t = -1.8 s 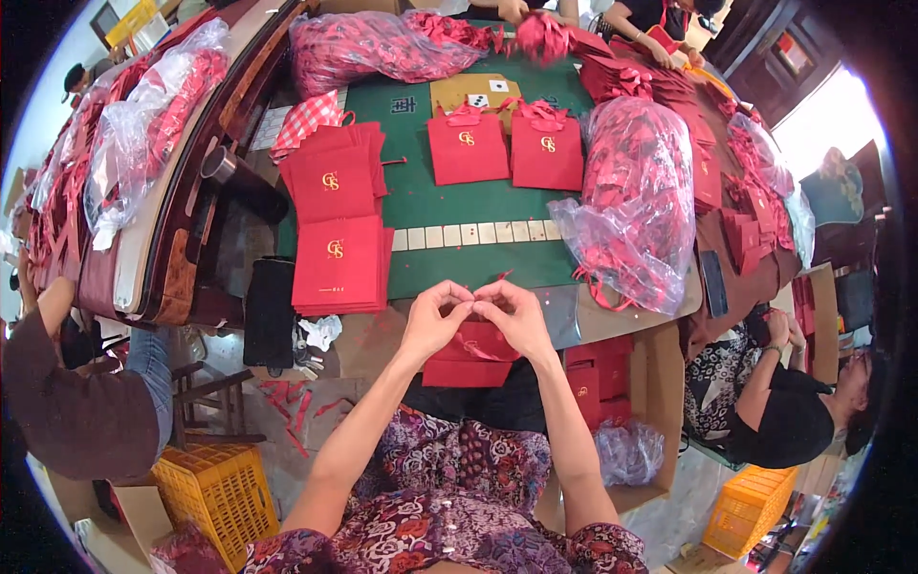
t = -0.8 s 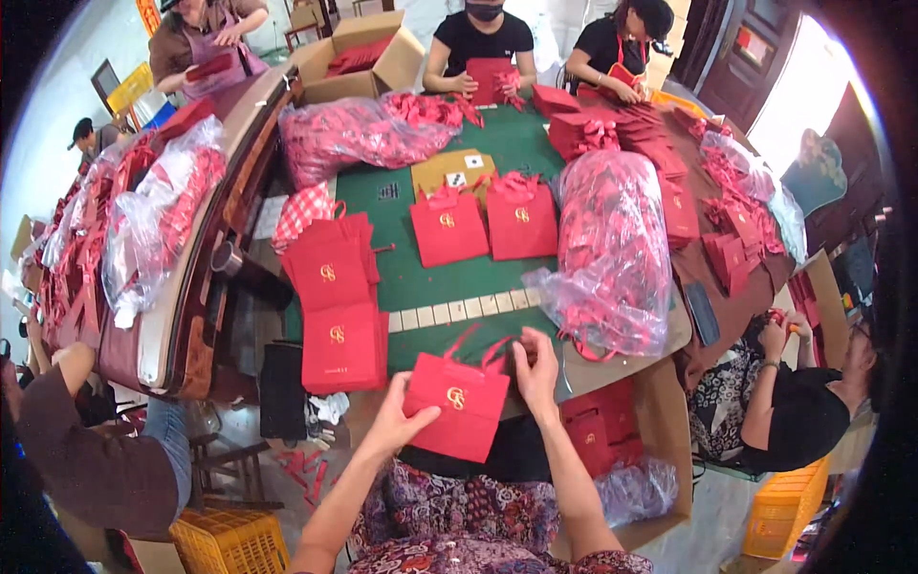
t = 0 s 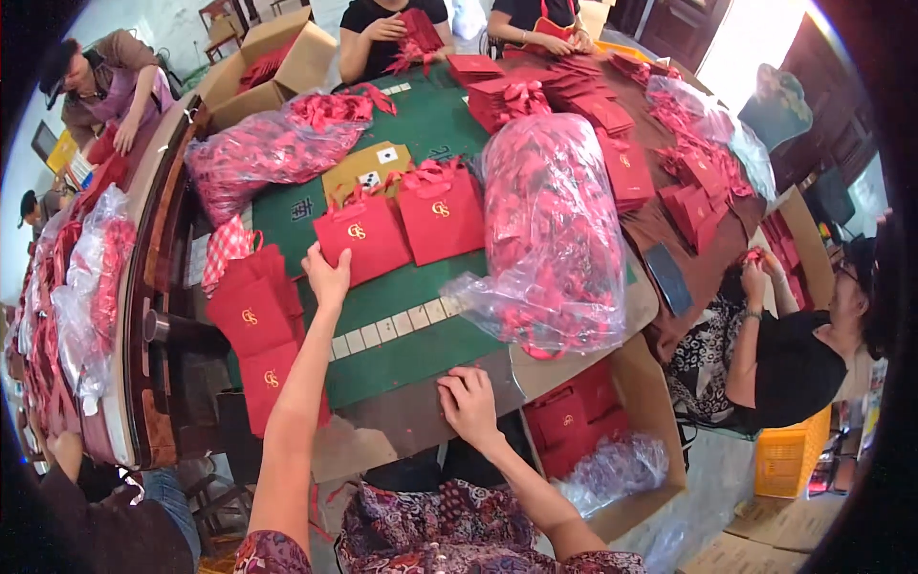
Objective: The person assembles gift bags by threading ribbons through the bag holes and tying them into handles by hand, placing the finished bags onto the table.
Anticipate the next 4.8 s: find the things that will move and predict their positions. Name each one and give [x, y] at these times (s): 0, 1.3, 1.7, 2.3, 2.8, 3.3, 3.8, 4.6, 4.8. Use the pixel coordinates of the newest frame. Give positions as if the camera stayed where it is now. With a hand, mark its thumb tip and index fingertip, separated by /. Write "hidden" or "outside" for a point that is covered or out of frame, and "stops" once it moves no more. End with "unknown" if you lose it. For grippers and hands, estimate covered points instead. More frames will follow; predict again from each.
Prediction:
red gift bag with gold logo: [273, 387] [302, 403] [408, 420] [399, 423] [415, 429] [419, 432] [422, 436] [406, 437] [421, 435]
red satin ribbon: hidden [513, 339] [485, 373] [476, 386] [484, 378] [484, 376] [481, 378] [463, 432] [447, 424]
left hand: [345, 252]/[315, 240] [324, 439]/[329, 402] [439, 462]/[436, 426] [444, 445]/[446, 427] [420, 413]/[406, 384] [414, 413]/[408, 397] [418, 416]/[419, 405] [431, 424]/[425, 418] [435, 424]/[426, 419]
right hand: [443, 390]/[444, 382] [518, 362]/[517, 355] [471, 429]/[469, 417] [445, 437]/[447, 429] [448, 414]/[446, 404] [433, 405]/[438, 402] [432, 407]/[435, 402] [435, 412]/[431, 410] [435, 393]/[437, 392]

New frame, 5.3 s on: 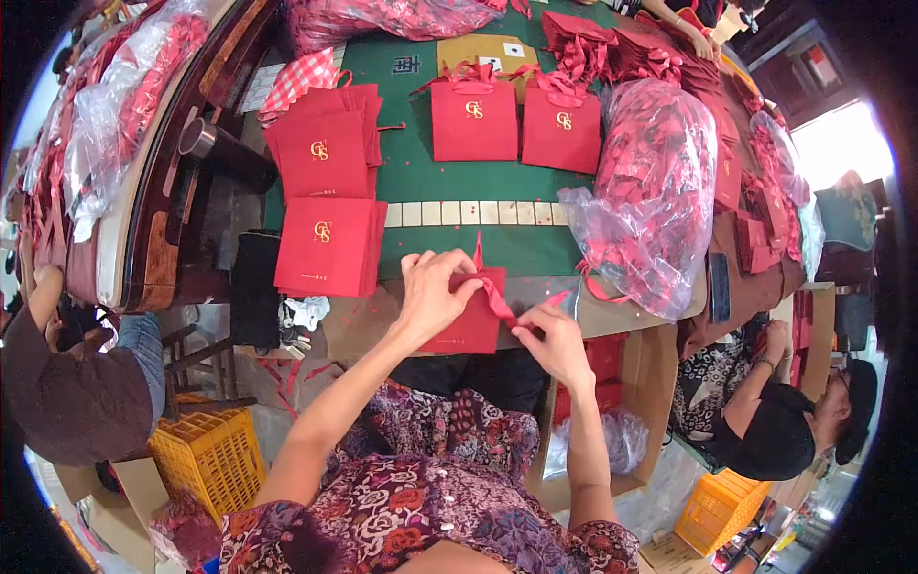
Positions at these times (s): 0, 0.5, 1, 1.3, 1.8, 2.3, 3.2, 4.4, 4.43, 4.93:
red gift bag with gold logo: [462, 311] [461, 308] [461, 308] [466, 308] [456, 318] [460, 327] [474, 329] [459, 345] stops
red satin ribbon: [496, 301] [501, 321] [474, 320] [506, 291] [507, 292] [504, 295] [493, 294] [494, 347] [496, 347] [470, 315]
left hand: [477, 283]/[468, 274] [484, 356]/[480, 340] [441, 321]/[443, 313] [448, 301]/[451, 283] [441, 295]/[446, 268] [438, 303]/[438, 282] [436, 308]/[442, 291] [447, 320]/[454, 314] [445, 319]/[453, 313] [439, 308]/[444, 298]
right hand: [514, 333]/[521, 324] [520, 295]/[520, 297] [505, 315]/[521, 289] [467, 314]/[470, 303] [463, 292]/[470, 291] [459, 302]/[470, 304] [454, 308]/[465, 310] [463, 308]/[457, 308] [461, 307]/[455, 307] [478, 252]/[484, 255]

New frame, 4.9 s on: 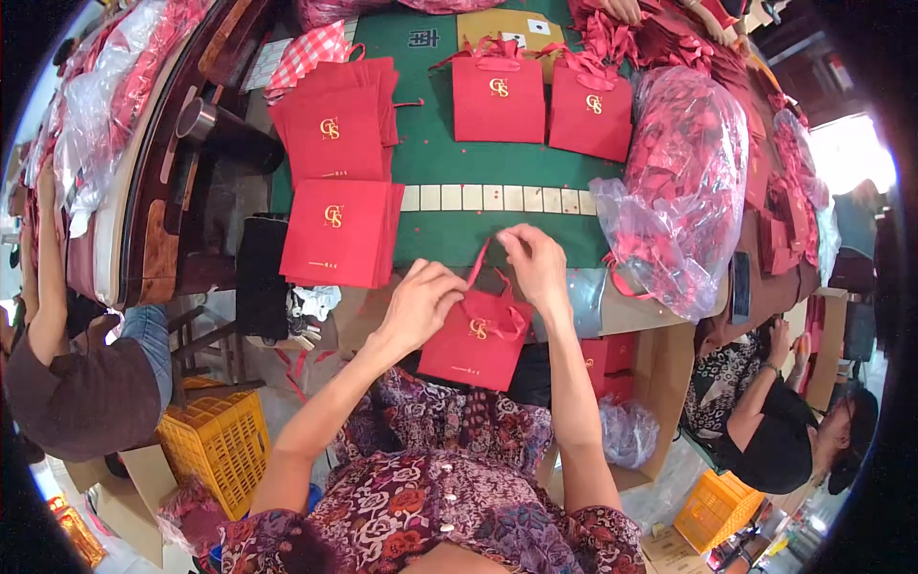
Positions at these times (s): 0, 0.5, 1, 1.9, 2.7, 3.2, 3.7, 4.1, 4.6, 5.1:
red gift bag with gold logo: [475, 339] [472, 334] [476, 332] [465, 353] [468, 318] [476, 332] [469, 335] [477, 335] [459, 346] [446, 329]
red satin ribbon: [495, 313] [504, 317] [509, 324] [519, 294] [476, 259] stops
red satin ribbon: hidden hidden hidden hidden [612, 287] [585, 306] [575, 306] stops
left hand: [458, 298]/[464, 288] [480, 261]/[473, 251] [486, 268]/[483, 268] [459, 353]/[458, 304] [507, 351]/[502, 311] [480, 317]/[484, 286] [474, 314]/[480, 296] [471, 316]/[483, 300] [468, 320]/[474, 302] [477, 327]/[476, 317]
right hand: [501, 240]/[506, 243] [505, 264]/[511, 262] [498, 263]/[496, 257] [525, 252]/[526, 249] [578, 296]/[581, 294] [505, 329]/[513, 327] [495, 313]/[503, 314] [492, 312]/[501, 312] [485, 316]/[496, 304] [488, 316]/[485, 314]

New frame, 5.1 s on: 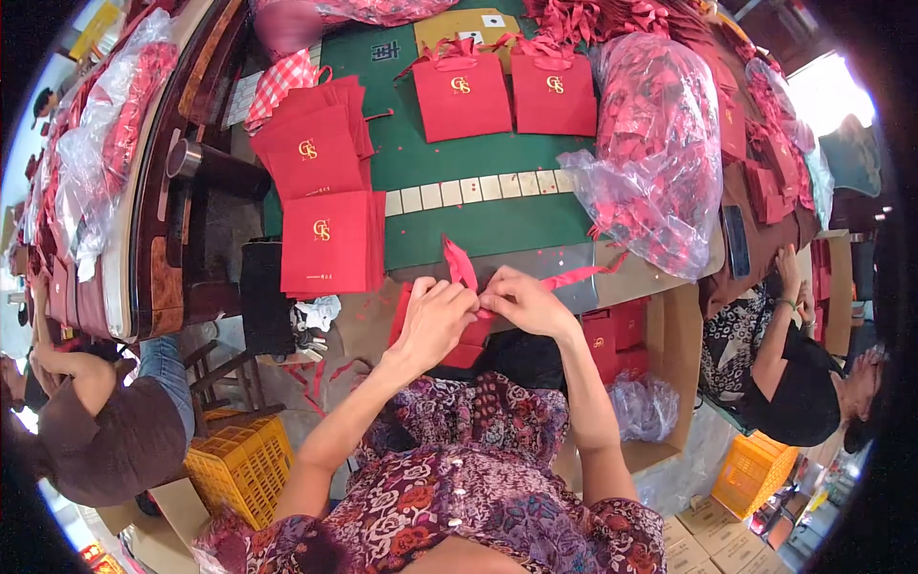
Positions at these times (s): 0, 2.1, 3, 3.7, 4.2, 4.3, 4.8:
red gift bag with gold logo: [445, 324] [446, 318] [465, 309] [465, 309] [463, 310] [467, 310] [471, 315]
red satin ribbon: [569, 277] [477, 295] [461, 298] [460, 306] [460, 290] stops
left hand: [473, 317]/[471, 307] [459, 298]/[456, 288] [442, 307]/[451, 296] [465, 321]/[462, 311] [439, 296]/[434, 264] [440, 296]/[435, 266] [442, 303]/[441, 278]
right hand: [483, 305]/[480, 304] [525, 265]/[521, 264] [476, 323]/[480, 315] [460, 294]/[461, 293] stops

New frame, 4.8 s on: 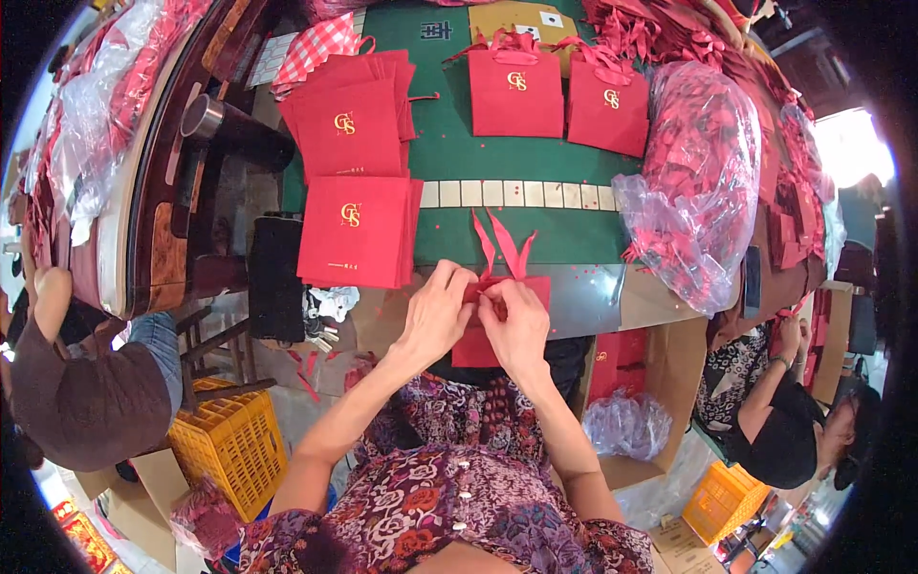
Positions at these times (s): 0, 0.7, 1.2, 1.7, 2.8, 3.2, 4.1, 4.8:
red gift bag with gold logo: [495, 321] [498, 327] [508, 324] [491, 335] [485, 335] [487, 338] [492, 344] [492, 97]
red satin ribbon: [496, 244] [496, 244] [496, 244] [496, 244] hidden hidden [526, 283] hidden
red satin ribbon: [495, 296] [499, 291] [524, 294] [502, 360] [499, 339] [503, 354] [530, 284] [496, 49]
left hand: [467, 304]/[470, 280] [472, 301]/[475, 294] [473, 304]/[474, 297] [485, 314]/[479, 309] [483, 278]/[474, 264] [491, 285]/[486, 278] [482, 333]/[478, 297] [464, 79]/[447, 57]
right hand: [486, 302]/[494, 299] [487, 305]/[496, 305] [488, 307]/[493, 297] [497, 299]/[498, 297] [530, 261]/[540, 267] [504, 282]/[505, 280] [557, 240]/[556, 241] [557, 277]/[562, 271]

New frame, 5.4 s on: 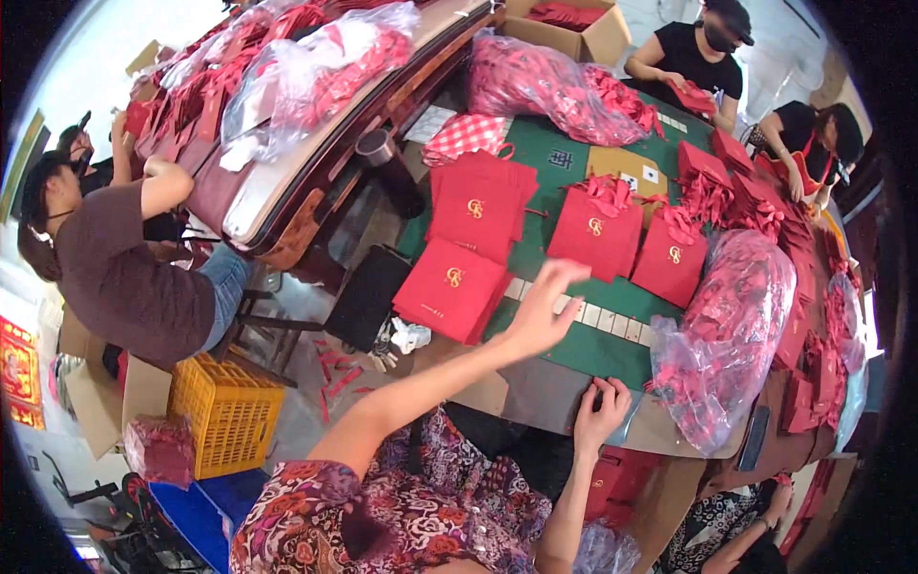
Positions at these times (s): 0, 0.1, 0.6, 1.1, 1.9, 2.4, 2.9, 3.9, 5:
crumpled white tissue: [410, 336] [410, 336] [410, 339] [485, 410] hidden hidden hidden [395, 352] [397, 329]
left hand: [575, 304]/[582, 272] [526, 351]/[536, 333] [403, 343]/[405, 330] [472, 411]/[471, 401] outside outside outside [390, 356]/[391, 346] [398, 352]/[399, 344]
right hand: [595, 389]/[601, 383] [594, 386]/[600, 380] [583, 385]/[586, 380] [499, 423]/[504, 413] outside outside outside [463, 371]/[470, 345] [608, 419]/[615, 405]

